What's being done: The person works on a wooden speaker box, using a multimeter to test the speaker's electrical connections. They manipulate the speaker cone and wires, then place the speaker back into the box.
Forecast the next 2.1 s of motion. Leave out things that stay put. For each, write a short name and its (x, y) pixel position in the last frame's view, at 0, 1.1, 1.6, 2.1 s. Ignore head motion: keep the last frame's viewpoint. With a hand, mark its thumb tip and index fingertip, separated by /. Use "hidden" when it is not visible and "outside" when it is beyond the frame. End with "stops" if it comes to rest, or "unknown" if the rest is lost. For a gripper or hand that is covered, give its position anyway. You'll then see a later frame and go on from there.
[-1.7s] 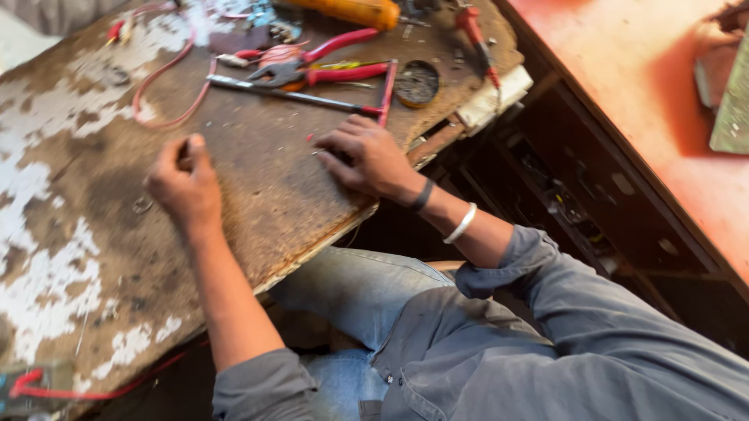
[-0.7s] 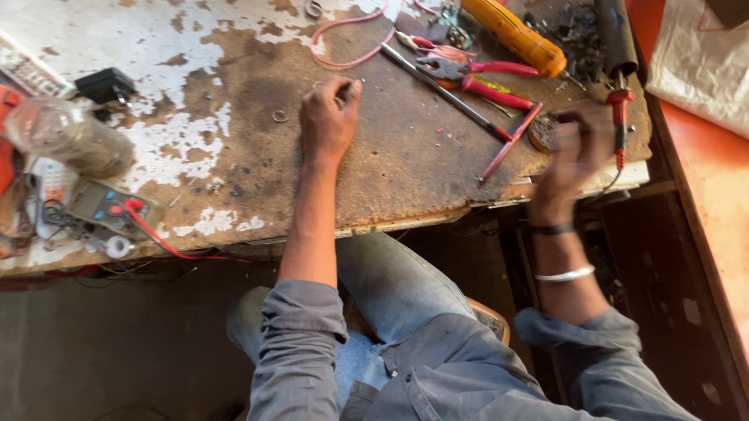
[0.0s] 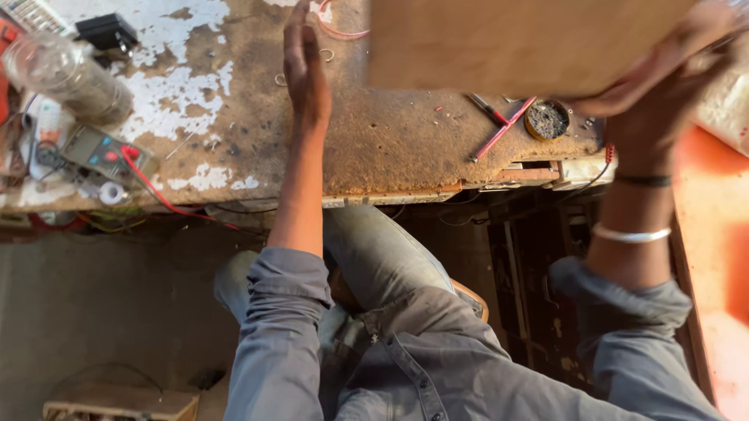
wooden speaker box: (515, 41) (359, 126) (395, 115) (408, 97)
left hand: (308, 38)/(303, 1) (198, 140)/(171, 96) (285, 74)/(259, 95) unknown
right hand: (728, 32)/(665, 16) (490, 146)/(520, 44) (476, 147)/(524, 24) (447, 147)/(529, 88)

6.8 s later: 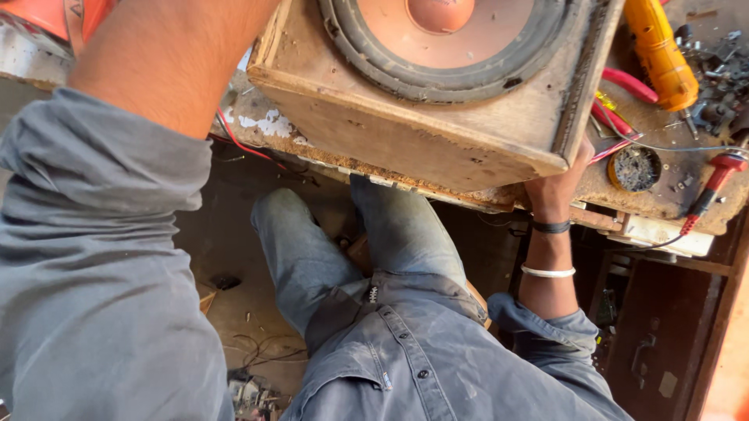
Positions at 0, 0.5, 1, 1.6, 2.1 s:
small dark screw: hidden hidden hidden (425, 228) (443, 230)
right hand: (524, 135)/(544, 121) (533, 120)/(547, 117) (458, 227)/(457, 222) (429, 229)/(433, 219) (449, 234)/(453, 225)

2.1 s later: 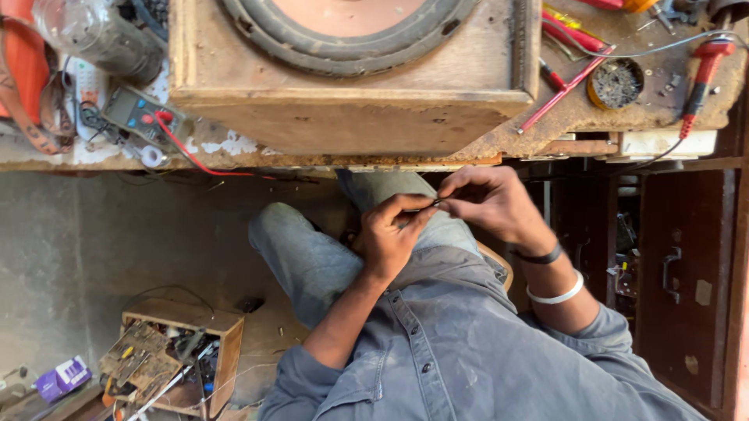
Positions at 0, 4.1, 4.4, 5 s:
right hand: (442, 206)/(443, 197) (516, 48)/(521, 50) (516, 46)/(521, 53) (514, 42)/(519, 42)

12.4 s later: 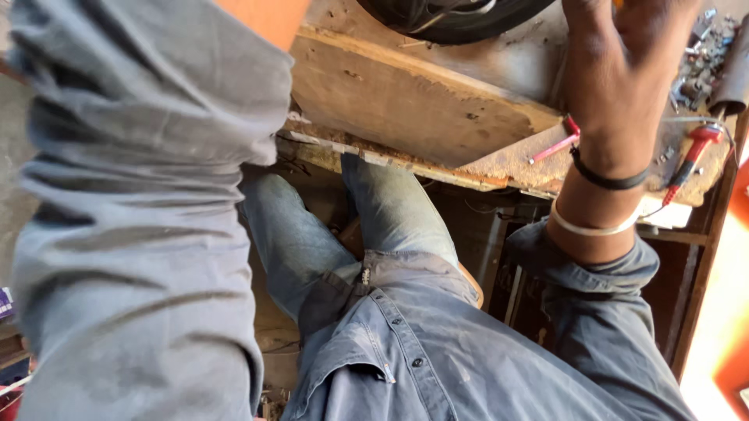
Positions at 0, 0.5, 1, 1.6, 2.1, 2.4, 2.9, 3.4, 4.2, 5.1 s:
round speaker driver with copper cone: (456, 14) (490, 4) (479, 24) stops
grey digital multimeter: hidden hidden hidden hidden (138, 82) (138, 82) (138, 82) (161, 42) (169, 52) (179, 74)
red test lead with probe: hidden hidden hidden (246, 119) (270, 179) (267, 208) (282, 172) (273, 166) (300, 155) (293, 166)
right hand: outside/(606, 7) (593, 3)/outside (662, 90)/(656, 22) (352, 217)/(348, 217) (318, 242)/(317, 228) (318, 225)/(319, 221) (316, 215)/(319, 222) (314, 205)/(316, 217) (313, 203)/(314, 218) (313, 210)/(319, 220)

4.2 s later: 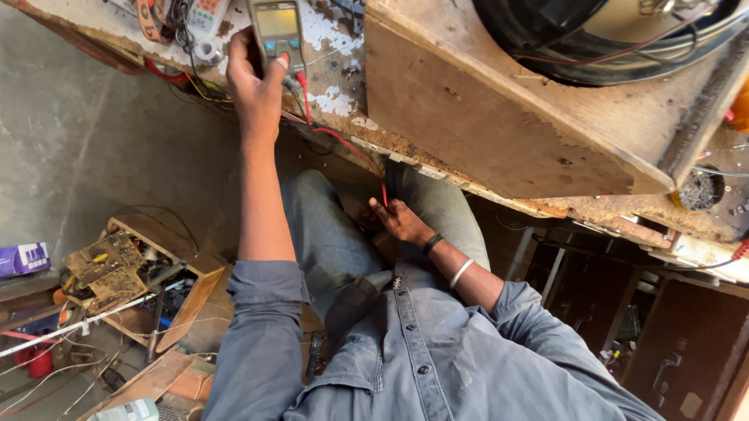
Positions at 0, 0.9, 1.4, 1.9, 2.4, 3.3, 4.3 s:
grey digital multimeter: (279, 35) (276, 57) (285, 67) (290, 69) (289, 60) stops
red test lead with probe: (357, 150) (347, 160) (351, 164) (347, 165) (351, 175) (371, 239) (511, 379)
black test lead with probe: (329, 157) (329, 157) (329, 157) (329, 157) (329, 157) (317, 151) (427, 248)
left hand: (284, 55)/(270, 32) (285, 63)/(254, 27) (289, 56)/(269, 52) (287, 49)/(275, 64) (318, 152)/(315, 138) (294, 209)/(298, 219) (444, 243)/(452, 216)
right hand: (367, 200)/(363, 213) (365, 206)/(366, 216) (365, 206)/(365, 216) (364, 208)/(365, 218) (383, 233)/(376, 235) (496, 268)/(493, 236) (605, 296)/(600, 261)

